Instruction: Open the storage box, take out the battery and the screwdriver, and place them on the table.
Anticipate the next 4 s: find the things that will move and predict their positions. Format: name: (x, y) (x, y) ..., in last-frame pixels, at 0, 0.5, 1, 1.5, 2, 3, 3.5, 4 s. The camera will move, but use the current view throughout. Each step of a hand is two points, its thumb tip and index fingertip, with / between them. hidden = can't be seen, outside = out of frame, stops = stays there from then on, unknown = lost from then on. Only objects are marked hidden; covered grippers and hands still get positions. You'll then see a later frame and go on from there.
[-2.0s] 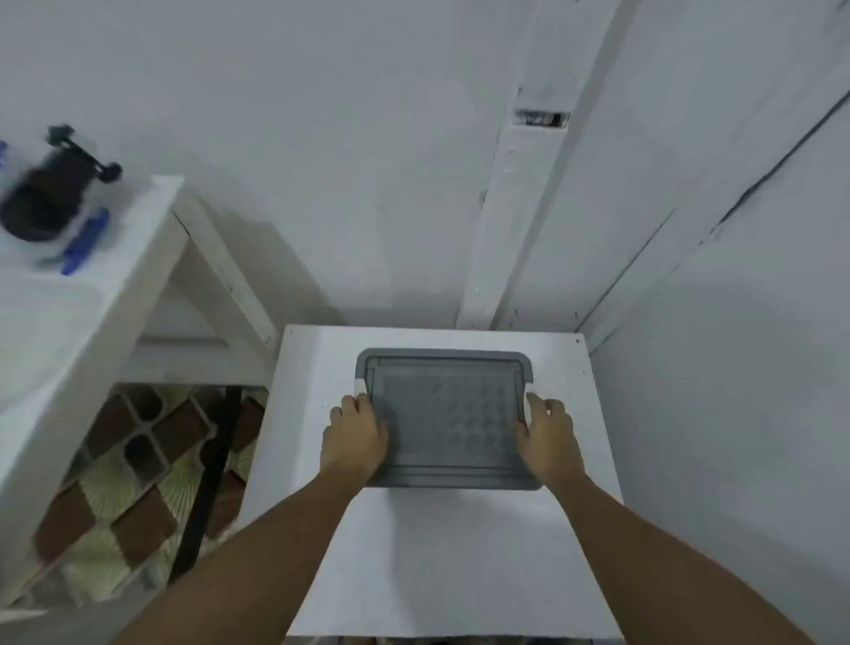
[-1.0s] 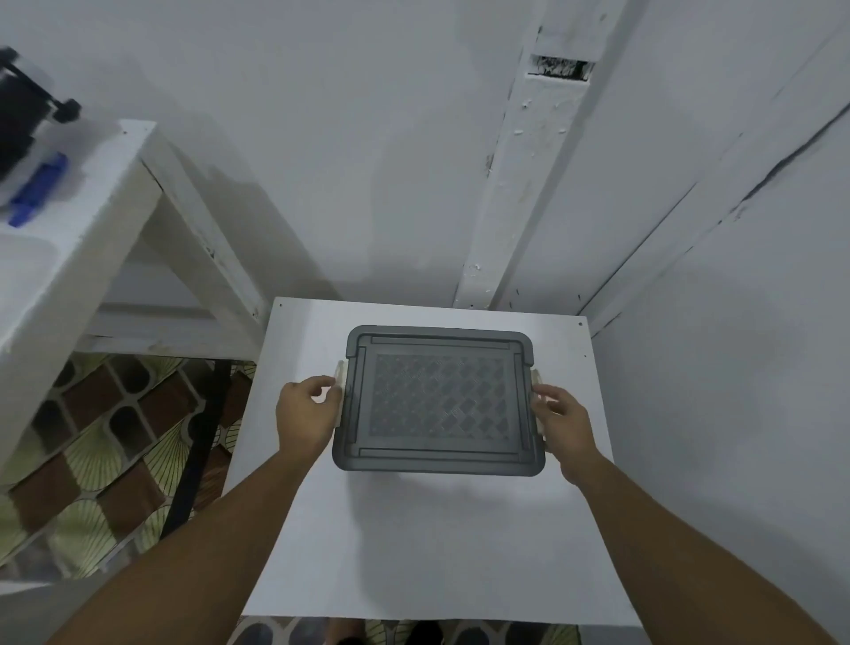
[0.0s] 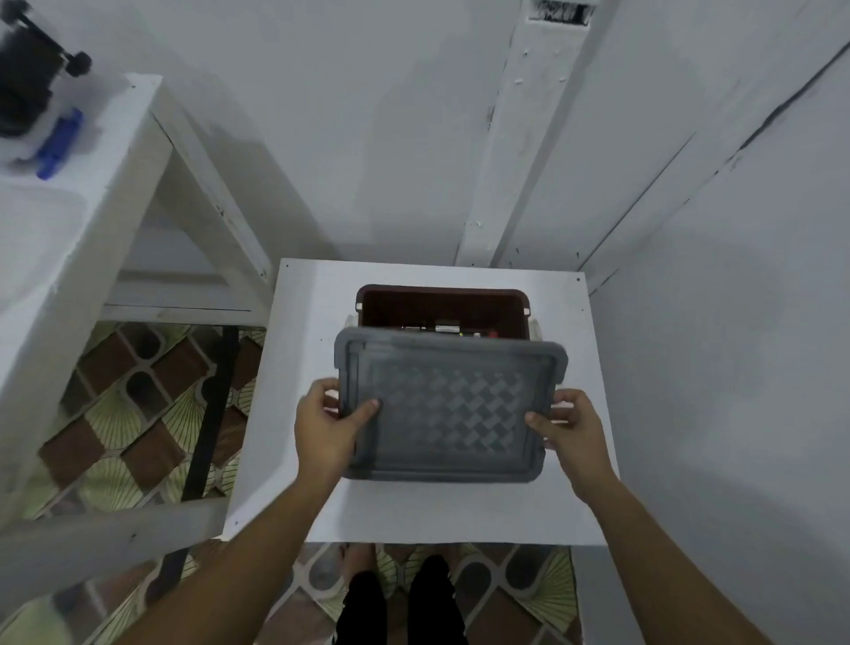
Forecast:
gray plastic box lid: (448, 406) (438, 494) (439, 481) (441, 474) stops
left hand: (375, 398)/(348, 386) (382, 485)/(360, 476) (386, 471)/(358, 459) (426, 404)/(422, 397) (436, 369)/(419, 320) (433, 376)/(423, 332) (428, 369)/(423, 341) (416, 362)/(424, 343)
right hand: (527, 412)/(544, 401) (508, 491)/(523, 484) (507, 477)/(520, 459) (479, 396)/(477, 383) (445, 377)/(451, 320) (435, 380)/(442, 329) (430, 381)/(431, 344) (432, 379)/(429, 347)

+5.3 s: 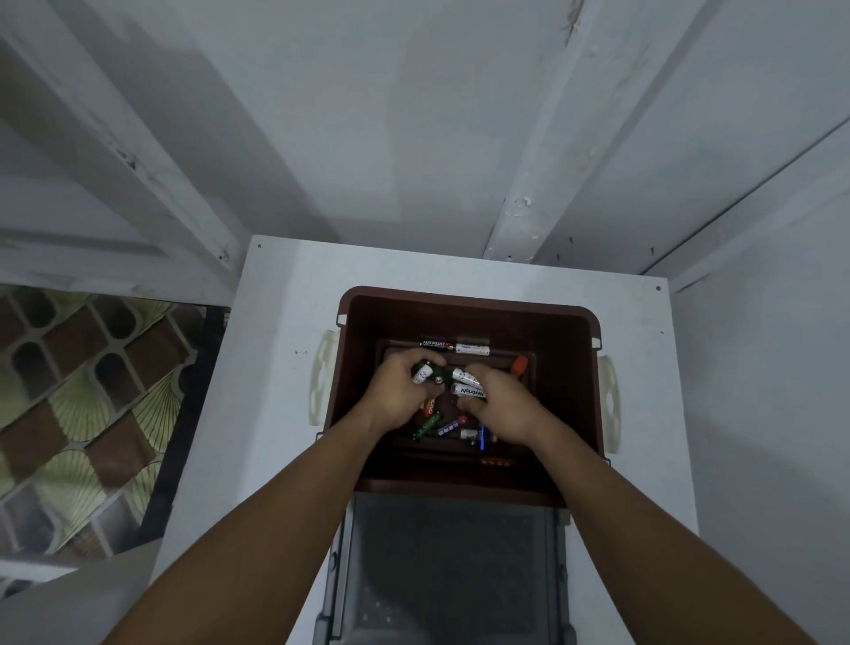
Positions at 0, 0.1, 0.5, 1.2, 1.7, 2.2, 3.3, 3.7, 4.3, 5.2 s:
red-handled screwdriver: (518, 368) (521, 370) (557, 338) (116, 310) hidden outside outside outside outside outside
handful of green, white and red batteries: (425, 374) (422, 372) (415, 357) hidden outside outside outside outside stops
handful of white and blue batteries: (467, 384) (472, 382) (503, 350) hidden hidden outside hidden hidden hidden outside
left hand: (439, 390)/(446, 368) (441, 386)/(444, 364) (442, 370)/(450, 341) unknown
right hand: (458, 395)/(456, 371) (462, 393)/(457, 368) (479, 368)/(477, 355) unknown

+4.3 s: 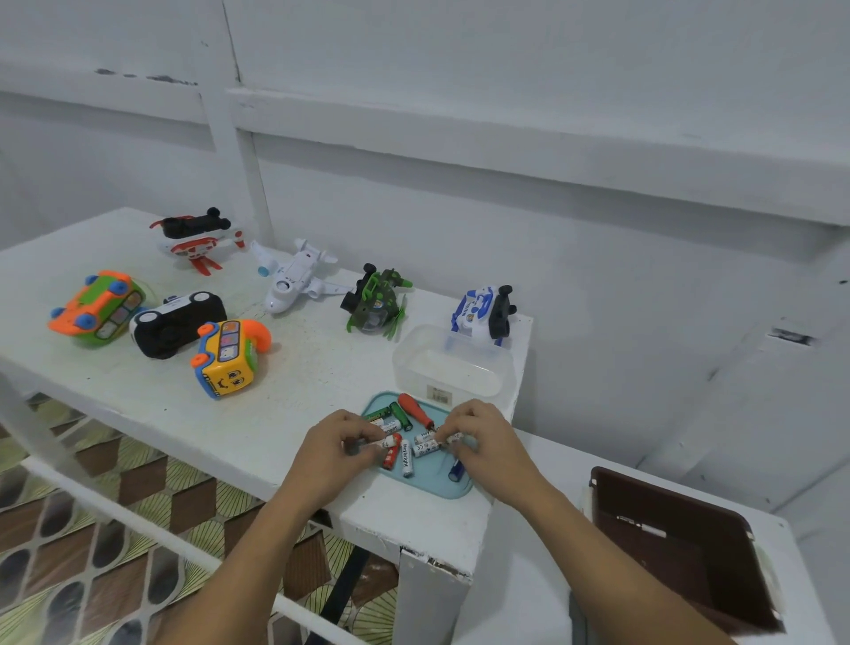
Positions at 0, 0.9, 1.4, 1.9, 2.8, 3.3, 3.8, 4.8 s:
small bunch of mixed-color batteries: (650, 560) (650, 560) (650, 560) (639, 565) (651, 568) (640, 537) (614, 510) (618, 515)
small bunch of white and orange batteries: (676, 588) (676, 588) (676, 588) (670, 587) (679, 590) (684, 570) (675, 559) (664, 528)
left hand: (382, 449)/(386, 438) (494, 419)/(499, 406) (681, 532)/(680, 528) (639, 579)/(633, 557) (654, 575)/(645, 560) (643, 541)/(638, 540) (621, 517)/(627, 518) (635, 515)/(626, 515)
right hand: (455, 444)/(434, 439) (537, 428)/(533, 422) (739, 531)/(735, 529) (680, 599)/(662, 581) (670, 605)/(674, 594) (667, 570)/(677, 569) (661, 536)/(667, 535) (645, 517)/(660, 524)

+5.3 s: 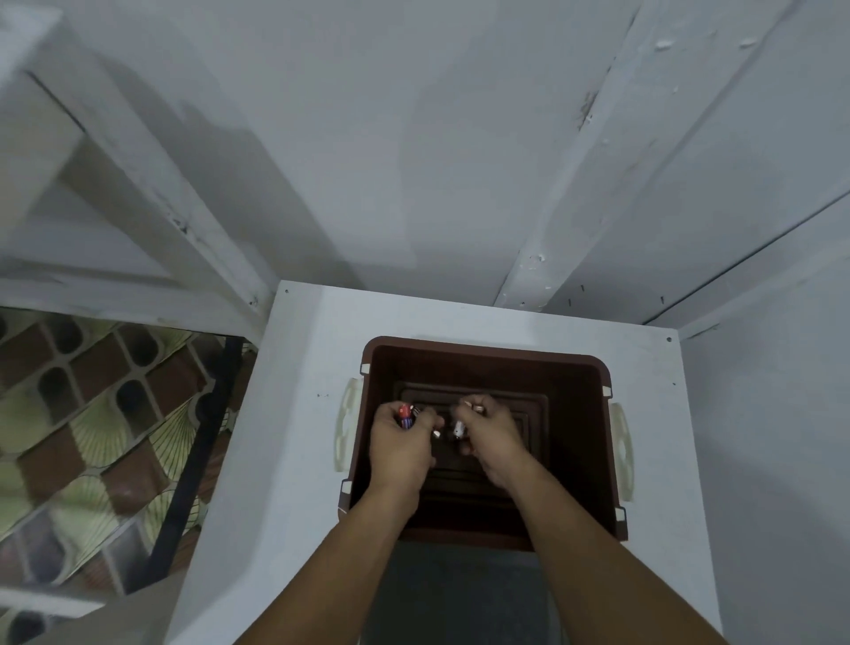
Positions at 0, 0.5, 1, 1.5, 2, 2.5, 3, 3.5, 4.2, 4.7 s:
small bunch of mixed-color batteries: (408, 416) (379, 439) (396, 435) (434, 446) (426, 449) (422, 443) (428, 438) (438, 395) hidden hidden
small bunch of white and orange batteries: (465, 420) (424, 440) (440, 442) (501, 452) (503, 451) (501, 449) (500, 449) (508, 444) hidden hidden
left hand: (429, 410)/(421, 407) (401, 431)/(400, 420) (404, 433)/(409, 433) (419, 461)/(414, 469) (397, 488)/(408, 451) (397, 465)/(403, 446) (403, 467)/(412, 441) (453, 452)/(443, 427) unknown
right hand: (452, 409)/(456, 406) (400, 450)/(393, 429) (437, 447)/(440, 441) (483, 460)/(497, 455) (485, 456)/(497, 452) (485, 457)/(498, 453) (484, 457)/(497, 453) (492, 442)/(498, 435) outside unknown

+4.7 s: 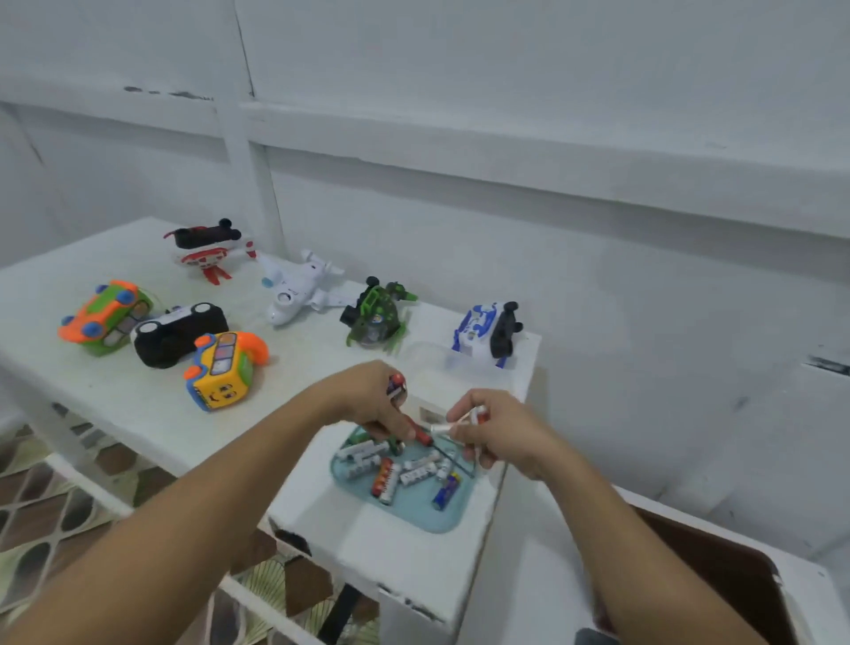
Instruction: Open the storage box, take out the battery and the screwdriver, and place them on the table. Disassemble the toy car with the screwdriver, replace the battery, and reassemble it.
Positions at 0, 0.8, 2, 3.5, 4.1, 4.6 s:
small bunch of mixed-color batteries: (397, 387) (403, 446) (384, 444) (391, 453) (391, 453) hidden
small bunch of white and orange batteries: (469, 420) (430, 447) (429, 460) (419, 459) (419, 459) hidden
blue and yellow toy car with orange wheels: (223, 368) (223, 368) (223, 368) (247, 362) (305, 383) (307, 393)
left hand: (406, 441)/(392, 408) (395, 481)/(417, 428) (390, 461)/(390, 432) (197, 345)/(206, 344) (277, 376)/(284, 352) (283, 386)/(290, 347)
right hand: (452, 435)/(454, 424) (417, 473)/(414, 428) (422, 471)/(401, 434) (227, 347)/(264, 341) (286, 380)/(305, 359) (392, 408)/(392, 409)

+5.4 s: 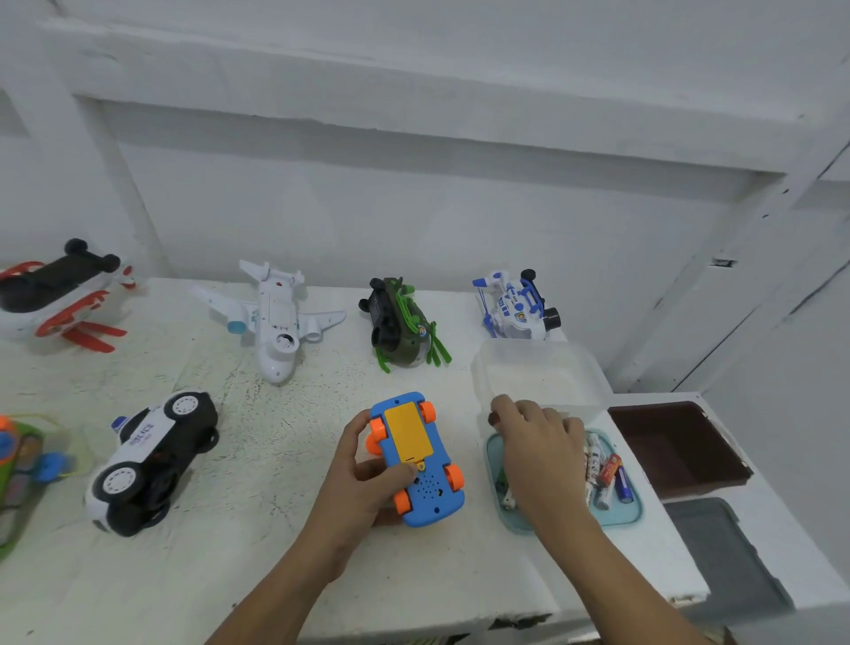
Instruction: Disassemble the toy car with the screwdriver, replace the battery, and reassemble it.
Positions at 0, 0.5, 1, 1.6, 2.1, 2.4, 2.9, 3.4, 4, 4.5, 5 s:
red-handled screwdriver: (494, 419) (519, 374) (486, 402) (471, 429) (468, 427) (459, 425) (455, 428) (452, 426) (443, 425) (448, 419) (512, 408)
left hand: (415, 470)/(393, 413) (417, 469)/(393, 411) (419, 467)/(388, 408) (420, 464)/(392, 408) (418, 464)/(394, 411) (417, 463)/(392, 411) (418, 463)/(392, 411) (417, 462)/(391, 410) (416, 463)/(391, 412) (416, 464)/(390, 411) (410, 454)/(384, 409)
right hand: (510, 456)/(501, 432) (536, 359)/(539, 322) (465, 421)/(496, 349) (446, 442)/(478, 391) (470, 426)/(466, 372) (460, 425)/(465, 368) (470, 422)/(454, 369) (446, 428)/(438, 384) (456, 418)/(443, 364) (469, 411)/(443, 372) (479, 424)/(536, 362)

